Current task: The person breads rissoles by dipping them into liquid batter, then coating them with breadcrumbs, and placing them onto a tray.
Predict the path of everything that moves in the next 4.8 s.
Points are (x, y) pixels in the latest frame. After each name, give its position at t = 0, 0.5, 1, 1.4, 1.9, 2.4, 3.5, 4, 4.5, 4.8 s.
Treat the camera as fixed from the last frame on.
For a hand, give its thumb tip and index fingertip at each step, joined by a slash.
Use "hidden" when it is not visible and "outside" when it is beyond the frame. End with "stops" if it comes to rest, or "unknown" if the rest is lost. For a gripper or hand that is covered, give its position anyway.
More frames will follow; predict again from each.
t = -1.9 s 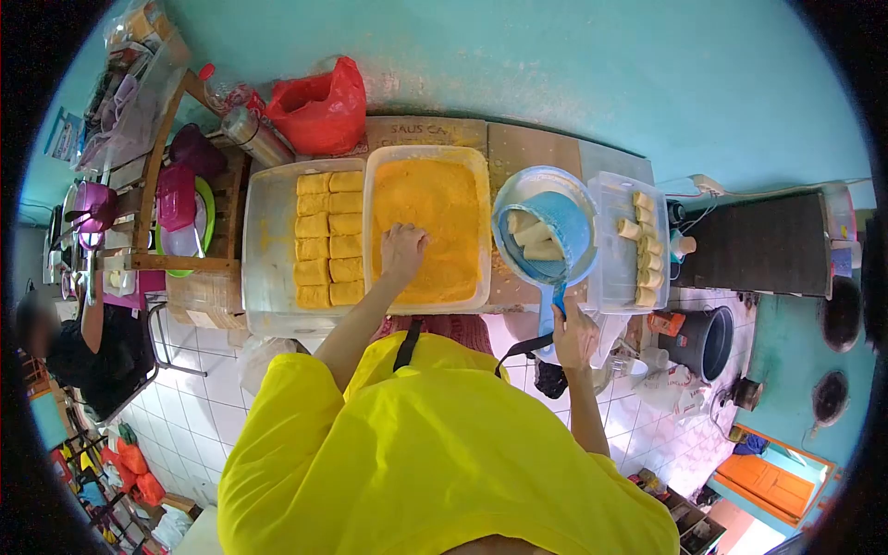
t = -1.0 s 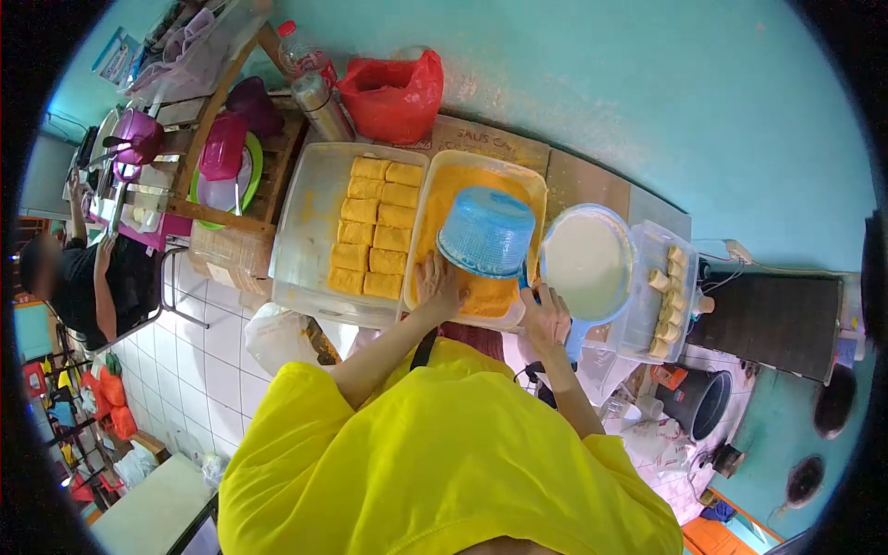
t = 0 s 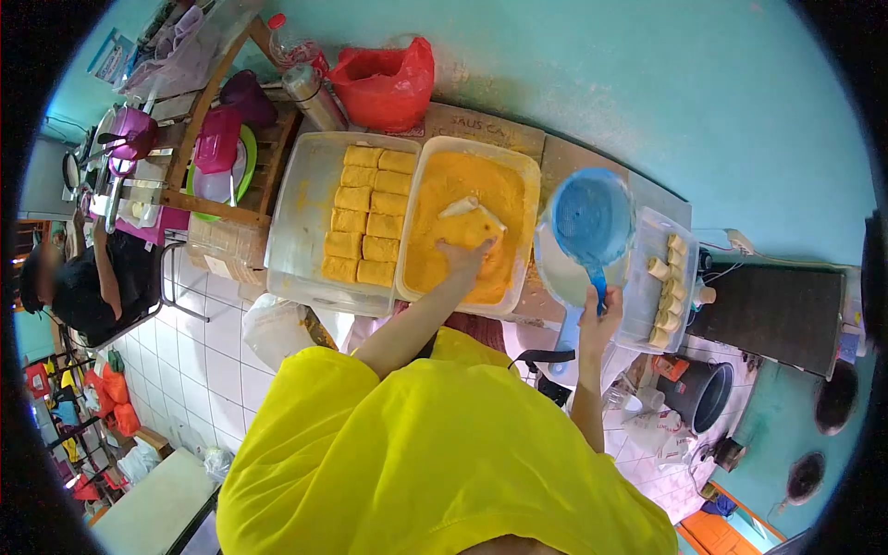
blue plastic strainer with handle: (592, 218) (594, 251) stops
rissole roll: (468, 241) (458, 246) (457, 265) (452, 259) (453, 258) (439, 232) (413, 206) (333, 156) (325, 157) (325, 157)
left hand: (493, 238)/(448, 238) (478, 245)/(437, 236) (462, 281)/(438, 243) (482, 291)/(461, 244) (462, 277)/(450, 256) (451, 235)/(439, 217) (403, 199)/(397, 187) (322, 156)/(313, 165) (447, 245)/(428, 241) (458, 229)/(452, 231)
right hand: (590, 289)/(596, 296) (590, 308)/(599, 310) (557, 289)/(573, 275) (490, 278)/(494, 262) stops

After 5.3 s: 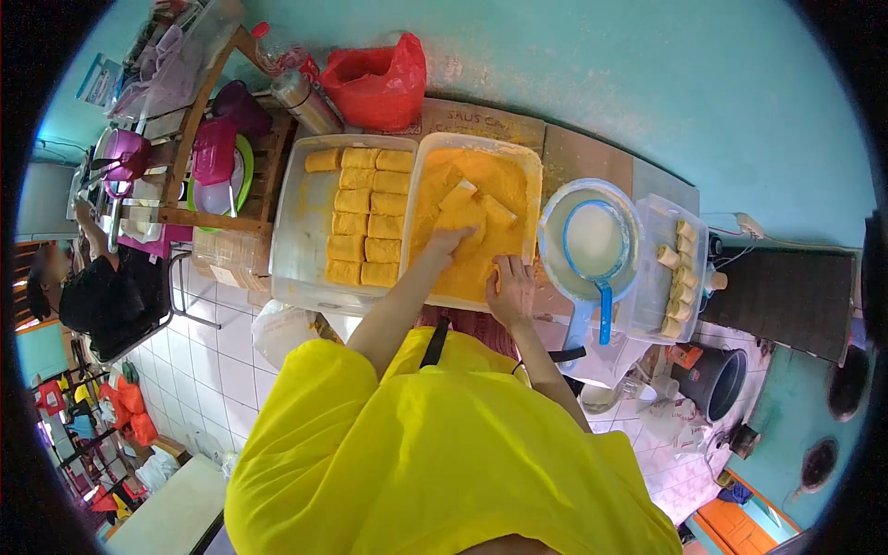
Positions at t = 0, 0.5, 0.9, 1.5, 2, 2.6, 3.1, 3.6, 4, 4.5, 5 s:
rissole roll: (461, 221) (460, 238) (465, 249) (454, 240) (462, 257) (347, 198) (321, 177) (315, 181) stops
rissole roll: (458, 196) (458, 196) (458, 196) (458, 196) (458, 196) (458, 196) (458, 196) (458, 196) (463, 194) (444, 205) (445, 241)
left hand: (475, 226)/(471, 225) (473, 263)/(452, 228) (475, 254)/(468, 249) (466, 255)/(464, 227) (458, 275)/(468, 246) (363, 192)/(351, 183) (314, 170)/(309, 180) (470, 257)/(448, 237) (466, 211)/(449, 179) (463, 199)/(448, 183) (457, 242)/(439, 215)

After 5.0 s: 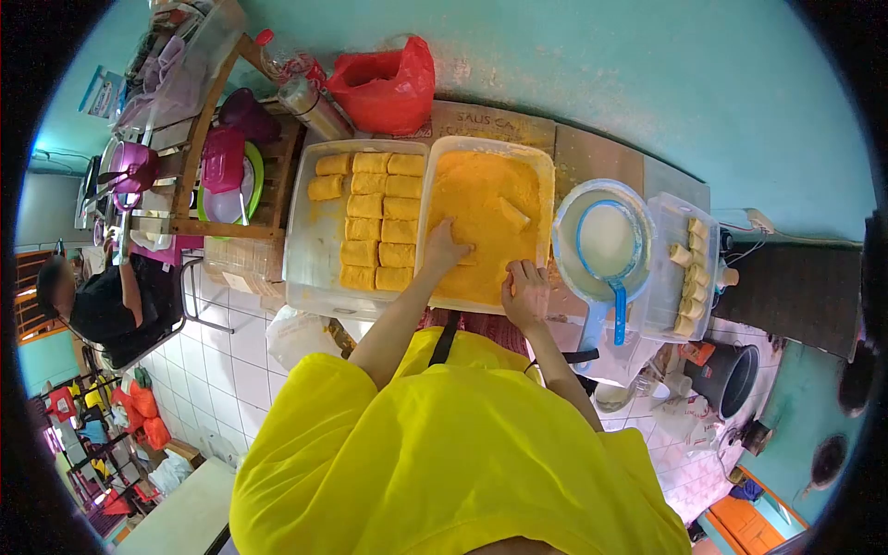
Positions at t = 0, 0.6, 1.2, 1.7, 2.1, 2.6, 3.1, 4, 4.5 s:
rissole roll: (459, 244) (465, 236) (323, 204) stops
rissole roll: (512, 214) (512, 214) (512, 214) (512, 214) (512, 218) (483, 217) (488, 219) (490, 235) (494, 228)
left hand: (471, 245)/(452, 218) (474, 249)/(467, 222) (321, 198)/(313, 209) (470, 252)/(456, 233) (507, 223)/(504, 190) (499, 250)/(493, 212) (495, 229)/(486, 208) (485, 253)/(486, 225) (488, 225)/(475, 208)
right hand: (510, 280)/(512, 271) (510, 280)/(510, 270) (510, 279)/(508, 268) (525, 305)/(526, 289) (539, 347)/(543, 330) (551, 332)/(556, 316) (549, 329)/(555, 311) (683, 283)/(694, 270) (678, 260)/(681, 240)

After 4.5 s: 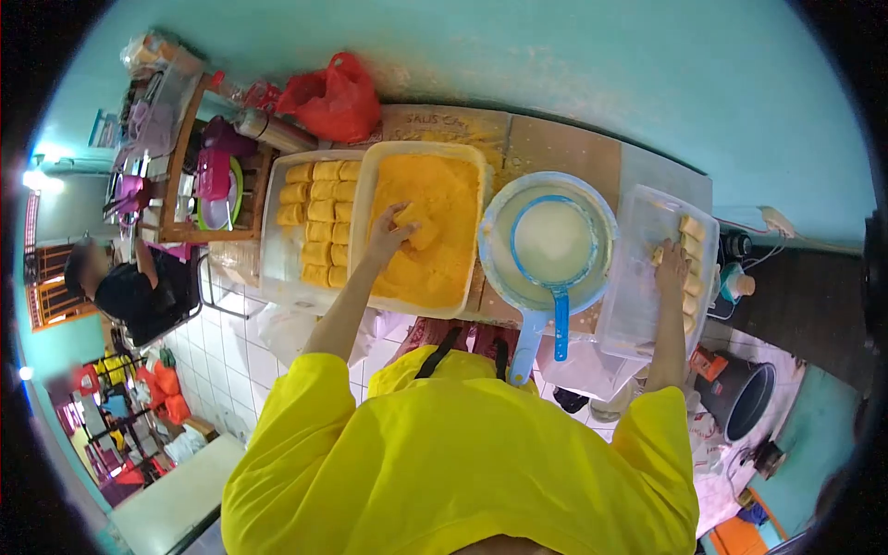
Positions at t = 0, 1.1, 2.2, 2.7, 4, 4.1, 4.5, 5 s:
rissole roll: (419, 230) (297, 233) (289, 236) stops
rissole roll: (663, 254) (575, 258) hidden hidden hidden hidden hidden hidden
rissole roll: (691, 228) (691, 228) (691, 228) (691, 228) (698, 225) (674, 217) (558, 240) hidden
rissole roll: (691, 284) hidden (692, 283) (538, 257) (542, 261) (542, 261) hidden hidden
left hand: (417, 228)/(410, 210) (286, 222)/(291, 227) (409, 202)/(417, 217) (432, 218)/(419, 208) (437, 254)/(419, 216) unknown
right hand: (664, 264)/(668, 241) (572, 265)/(578, 244) (693, 286)/(700, 273) (548, 265)/(549, 250) (698, 224)/(701, 216) (679, 223)/(682, 209) (588, 234)/(586, 221) (692, 254)/(695, 238)

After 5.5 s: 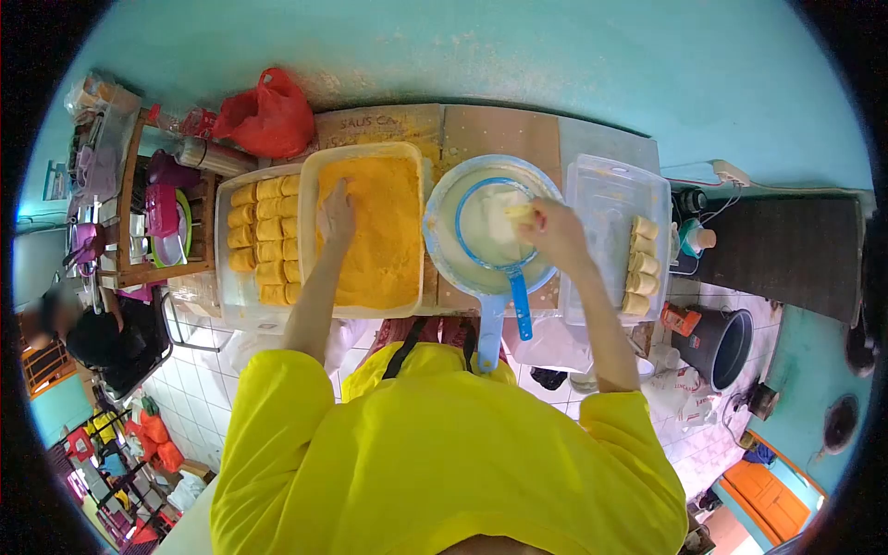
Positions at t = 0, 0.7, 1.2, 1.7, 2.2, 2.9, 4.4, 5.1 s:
blue plastic strainer with handle: (498, 225) (497, 220) (493, 222) (491, 232) (488, 231) (476, 237) (367, 189) (453, 174)
rissole roll: (520, 215) (490, 233) hidden hidden hidden hidden hidden hidden
left hand: (351, 201)/(349, 183) (382, 256)/(370, 220) unknown
right hand: (527, 229)/(532, 216) (508, 280)/(521, 286) (497, 290)/(508, 286) (476, 298)/(488, 290) (496, 309)/(508, 300) (482, 325)/(491, 318) (407, 264)/(402, 258) (461, 265)/(471, 274)

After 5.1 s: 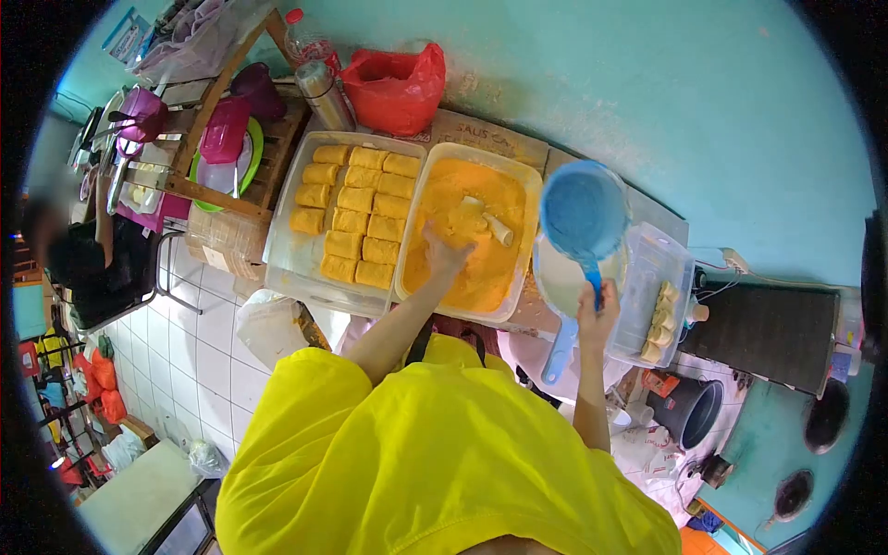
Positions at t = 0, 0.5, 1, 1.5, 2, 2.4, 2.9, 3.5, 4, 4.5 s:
blue plastic strainer with handle: (584, 211) (593, 253) (586, 253) stops
rissole roll: hidden (447, 238) (456, 243) (448, 261) (443, 239) (449, 257) (431, 242) (306, 238) stops
left hand: (473, 245)/(434, 222) (471, 241)/(440, 228) (471, 267)/(450, 233) (463, 261)/(451, 266) (453, 247)/(443, 231) (454, 271)/(452, 241) (437, 247)/(433, 226) (298, 231)/(295, 230) (436, 250)/(431, 233) (463, 222)/(439, 229)
right hand: (586, 284)/(589, 294) (583, 312)/(591, 315) (496, 293)/(506, 274) (492, 293)/(495, 276) (490, 294)/(494, 278) stops

